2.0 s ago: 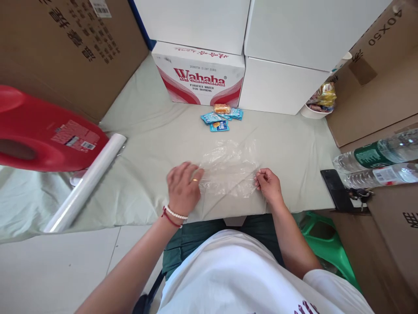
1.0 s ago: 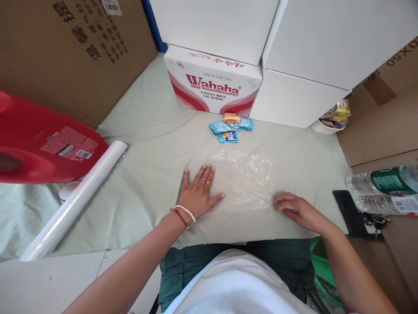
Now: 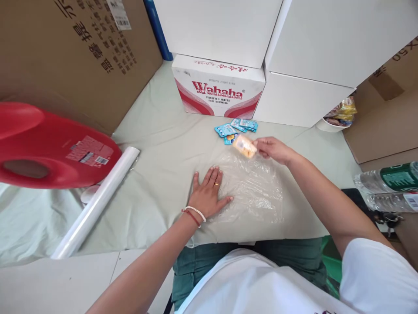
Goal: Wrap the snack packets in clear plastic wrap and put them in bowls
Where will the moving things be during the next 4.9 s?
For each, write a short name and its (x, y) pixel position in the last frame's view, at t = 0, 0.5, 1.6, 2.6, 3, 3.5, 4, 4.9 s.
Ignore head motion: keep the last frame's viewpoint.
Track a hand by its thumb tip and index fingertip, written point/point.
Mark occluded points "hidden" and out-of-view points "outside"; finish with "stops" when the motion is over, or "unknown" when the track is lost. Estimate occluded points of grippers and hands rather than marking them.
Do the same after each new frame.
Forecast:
orange snack packet: (245, 146) (240, 178) (242, 183) (242, 183) (234, 183) (245, 182) (244, 181) (249, 165)
clear plastic wrap sheet: (248, 188) (248, 188) (246, 192) (243, 176) (231, 180) (247, 183) (250, 186) (250, 166)
left hand: (231, 196)/(223, 172) (231, 196)/(223, 172) (217, 222)/(221, 194) (220, 174)/(211, 163) (218, 174)/(214, 175) (245, 184)/(247, 182) (245, 197)/(251, 185) (194, 219)/(200, 206)
right hand: (251, 143)/(252, 152) (246, 188)/(240, 174) (271, 212)/(264, 211) (250, 161)/(251, 150) (242, 183)/(232, 179) (256, 192)/(247, 179) (266, 190)/(263, 188) (254, 164)/(251, 163)

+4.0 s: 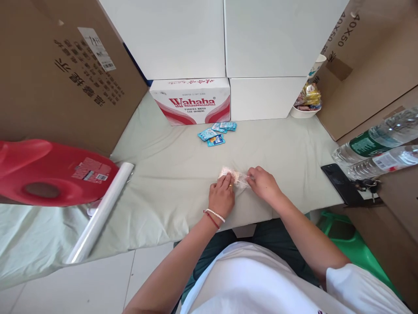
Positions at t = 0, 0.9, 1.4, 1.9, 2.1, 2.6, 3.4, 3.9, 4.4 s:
orange snack packet: (231, 175) (233, 161) (265, 117) stops
clear plastic wrap sheet: (234, 178) (232, 160) (265, 118) (266, 121) stops
roll of plastic wrap: (102, 211) (102, 211) (102, 211) (102, 211) (106, 204) (169, 194) (239, 192) (232, 195) (225, 196)
clear plastic wrap sheet: hidden hidden hidden hidden hidden hidden hidden (245, 181) (236, 187)
left hand: (230, 189)/(235, 177) (186, 215)/(190, 203) (185, 217)/(183, 200) (135, 218)/(136, 210) (97, 226)/(85, 228) (174, 221)/(161, 223) (244, 221)/(232, 217) (231, 214)/(229, 217) (218, 210)/(228, 220)
right hand: (247, 178)/(246, 177) (233, 158)/(232, 157) (258, 111)/(262, 111) (250, 134)/(252, 134) (272, 163)/(273, 161) (257, 186)/(256, 186) (253, 177)/(253, 191) (254, 177)/(244, 193) (237, 188)/(241, 198)

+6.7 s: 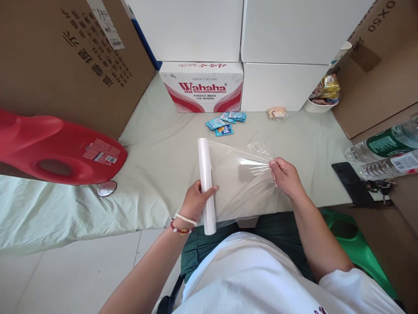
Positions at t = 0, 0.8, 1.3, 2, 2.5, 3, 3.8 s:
roll of plastic wrap: (206, 185) (192, 188) (186, 183) (186, 179) (186, 169) stops
clear plastic wrap sheet: (240, 176) (236, 183) (234, 182) (232, 179) stops
left hand: (219, 187)/(209, 185) (207, 188)/(193, 182) (199, 176)/(188, 177) (191, 174)/(184, 180) (189, 173)/(186, 166) (191, 173)/(187, 165) (188, 172)/(183, 164)
right hand: (269, 160)/(271, 170) (269, 163)/(268, 169) (273, 163)/(272, 170) (271, 165)/(273, 169) (269, 175)/(272, 168) (262, 180)/(263, 176) (290, 210)/(282, 211)

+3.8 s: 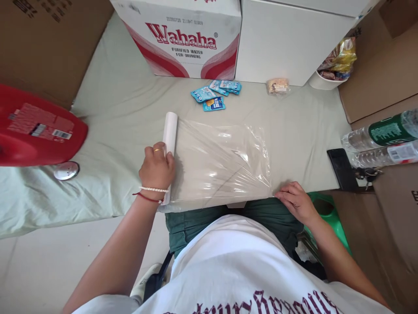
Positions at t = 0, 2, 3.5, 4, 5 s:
roll of plastic wrap: (168, 153) (134, 160) (78, 170) stops
clear plastic wrap sheet: (222, 162) (238, 163) (233, 166) stops
left hand: (170, 154)/(164, 144) (144, 155)/(134, 154) (209, 149)/(210, 135) (215, 153)/(211, 135) (213, 151)/(211, 135)
right hand: (280, 197)/(272, 197) (210, 152)/(213, 136) (209, 161)/(207, 152) (221, 202)/(209, 197) (201, 89)/(199, 86)

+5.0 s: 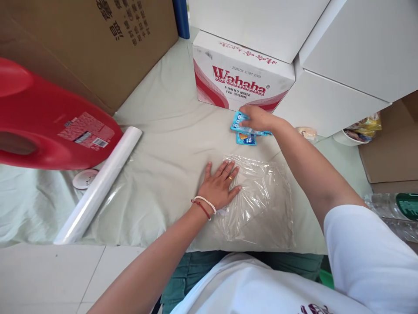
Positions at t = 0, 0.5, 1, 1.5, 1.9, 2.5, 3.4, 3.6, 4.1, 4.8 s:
clear plastic wrap sheet: (253, 202) (253, 202) (253, 202) (253, 202) (253, 202) (253, 202) (256, 189) (254, 186) (250, 183) (254, 181)
bunch of blue snack packets: (243, 129) (246, 138) (290, 143) (293, 162) (253, 194) (250, 192) (257, 196) (257, 196) (257, 196) (260, 193)
left hand: (240, 186)/(240, 168) (240, 186)/(239, 168) (240, 185)/(240, 168) (240, 186)/(240, 168) (241, 186)/(239, 168) (240, 185)/(239, 168) (228, 177)/(230, 159) (236, 204)/(236, 175) (223, 179)/(223, 184) (251, 200)/(255, 189)
right hand: (241, 124)/(239, 120) (246, 142)/(245, 132) (292, 148)/(291, 141) (291, 167)/(292, 163) (252, 199)/(250, 192) (250, 197)/(241, 176) (268, 191)/(266, 195) (264, 183)/(262, 188) (264, 179)/(265, 185) (260, 176)/(265, 183)

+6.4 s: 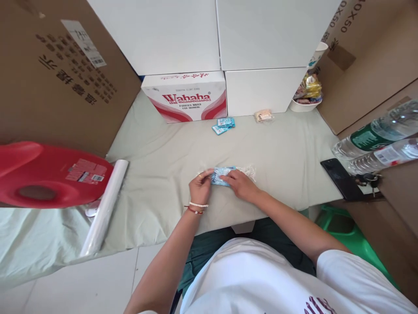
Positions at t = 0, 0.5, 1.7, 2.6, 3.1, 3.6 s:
clear plastic wrap sheet: (227, 174) (227, 175) (221, 174) (241, 138) (251, 121) (244, 121)
bunch of blue snack packets: (223, 176) (221, 176) (220, 174) (241, 138) (251, 122) (244, 121)
left hand: (210, 176)/(214, 173) (207, 173)/(202, 174) (235, 192)/(238, 181) (204, 213)/(207, 202) (183, 217)/(184, 203) (151, 222)/(155, 215)
right hand: (228, 182)/(219, 179) (227, 187)/(218, 185) (225, 168)/(223, 166) (227, 174)/(221, 173) (256, 113)/(250, 111) (246, 111)/(250, 106)

